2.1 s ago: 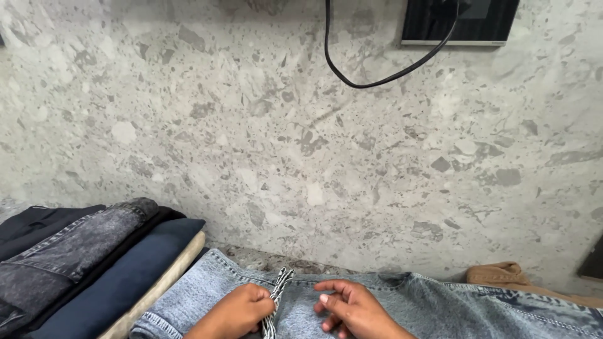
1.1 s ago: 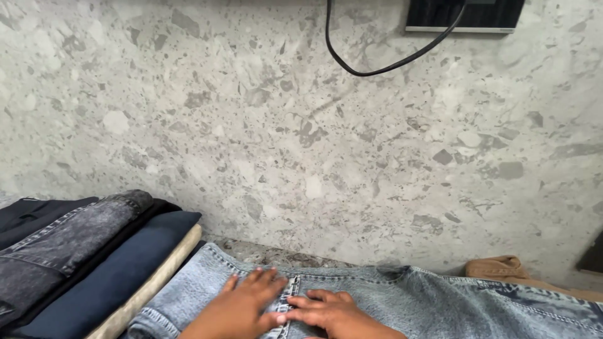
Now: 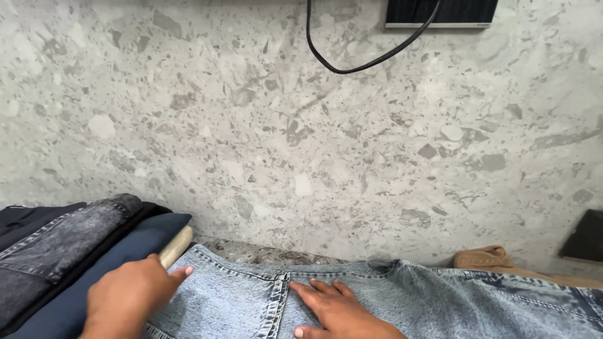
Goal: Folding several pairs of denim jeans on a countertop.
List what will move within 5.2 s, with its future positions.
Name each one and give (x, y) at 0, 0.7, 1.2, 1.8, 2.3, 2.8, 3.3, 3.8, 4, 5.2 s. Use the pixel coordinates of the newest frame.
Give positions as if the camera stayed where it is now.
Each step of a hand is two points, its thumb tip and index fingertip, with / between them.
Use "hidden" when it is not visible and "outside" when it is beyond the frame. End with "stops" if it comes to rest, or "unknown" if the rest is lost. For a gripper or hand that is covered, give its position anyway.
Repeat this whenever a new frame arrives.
light blue acid-wash jeans: (372, 299) (374, 301) (375, 302) (375, 300) (374, 299) (378, 298) (364, 305) (381, 316) (384, 317) (366, 309)
left hand: (191, 268)/(157, 261) (185, 274)/(155, 280) (180, 268)/(182, 256) (172, 271)/(182, 247) (279, 327)/(261, 312) (262, 301)/(253, 306) (260, 299)/(252, 306) (260, 297)/(251, 304) (262, 297)/(252, 305) (260, 321)/(253, 316)
right hand: (296, 335)/(293, 287) (299, 333)/(293, 294) (299, 334)/(292, 296) (300, 335)/(284, 312) (300, 336)/(288, 315) (306, 334)/(292, 317) outside outside outside outside

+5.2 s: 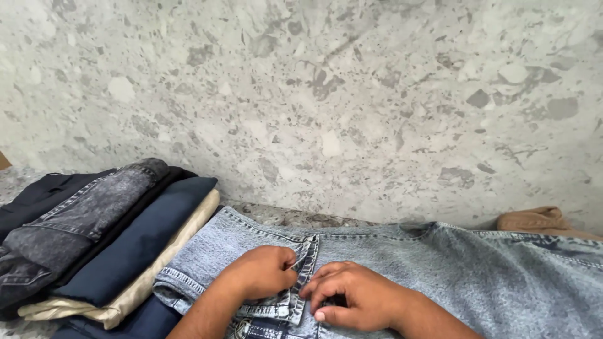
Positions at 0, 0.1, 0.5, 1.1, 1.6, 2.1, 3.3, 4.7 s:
light blue acid-wash jeans: (400, 271) (402, 271) (404, 270) (413, 259) (418, 259) (413, 255) (405, 263) (410, 271)
left hand: (292, 279)/(285, 275) (288, 278)/(284, 274) (285, 276)/(291, 271) (226, 232)/(207, 222) (281, 244)/(254, 219) (241, 260)/(207, 243) (232, 208)/(240, 209) (300, 234)/(287, 219)
right hand: (320, 319)/(317, 314) (319, 316)/(312, 304) (316, 327)/(294, 293) (324, 287)/(328, 255) (331, 273)/(340, 242) (327, 280)/(337, 247) (329, 276)/(311, 254) unknown

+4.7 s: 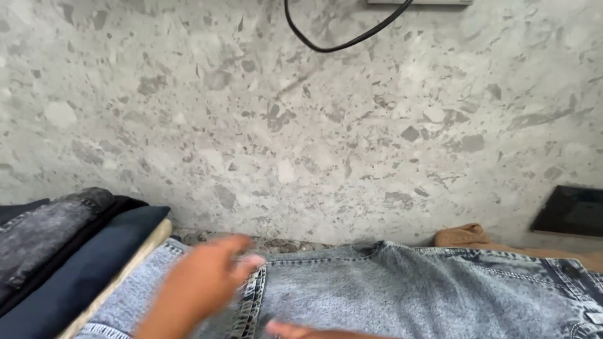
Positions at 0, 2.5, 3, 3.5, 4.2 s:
light blue acid-wash jeans: (363, 294) (245, 275) (266, 283) (314, 297) (328, 300)
left hand: (251, 264)/(237, 248) (172, 259)/(173, 256) (205, 291)/(204, 273) (208, 294)/(213, 270) (207, 295)/(209, 275)

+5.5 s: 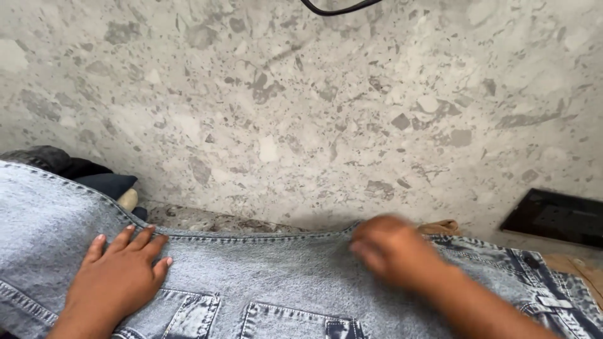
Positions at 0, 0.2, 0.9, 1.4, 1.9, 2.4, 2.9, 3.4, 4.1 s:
left hand: (164, 263)/(159, 237) (163, 263)/(158, 237) (166, 261)/(160, 236) (167, 260)/(163, 235) (170, 258)/(168, 232) (166, 259)/(162, 234) (169, 261)/(162, 232) (169, 257)/(164, 231) (180, 259)/(168, 231)
right hand: (354, 255)/(353, 239) (335, 303)/(327, 260) (477, 261)/(469, 232) (514, 235)/(528, 241) (431, 257)/(424, 239) (365, 226)/(365, 219) (383, 218)/(390, 217) (351, 270)/(340, 240) (363, 242)/(356, 227)

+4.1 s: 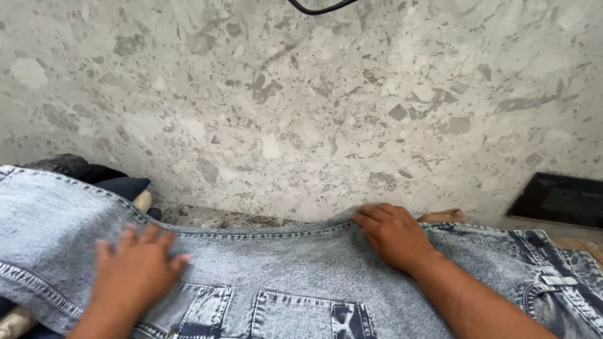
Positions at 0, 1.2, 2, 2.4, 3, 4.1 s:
left hand: (188, 257)/(175, 232) (252, 223)/(245, 226) (228, 233)/(222, 235) (214, 233)/(210, 217) (255, 254)/(262, 240) (239, 230)/(230, 233)
right hand: (365, 233)/(357, 218) (372, 211)/(380, 218) (378, 214)/(386, 222) (351, 261)/(350, 226) (352, 261)/(354, 227) (325, 224)/(329, 221)

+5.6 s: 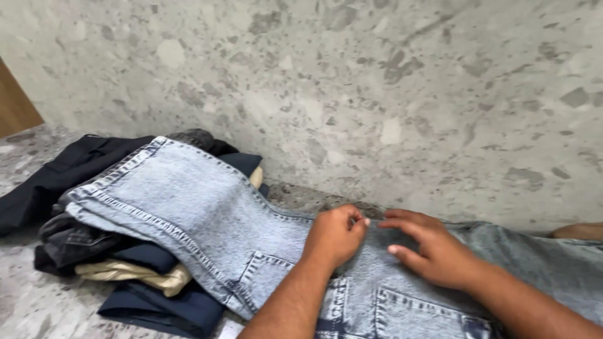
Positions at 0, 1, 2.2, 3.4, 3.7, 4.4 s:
light blue acid-wash jeans: (396, 282) (261, 259) (385, 267) (418, 284) (431, 283) (432, 283)
left hand: (364, 224)/(359, 220) (320, 219)/(317, 217) (344, 279)/(324, 272) (321, 276)/(318, 270) (327, 311)/(329, 273) (342, 332)/(325, 281)
right hand: (391, 252)/(380, 226) (158, 205)/(160, 165) (401, 305)/(389, 281) outside/(334, 332) outside/(348, 329) outside/(362, 338)

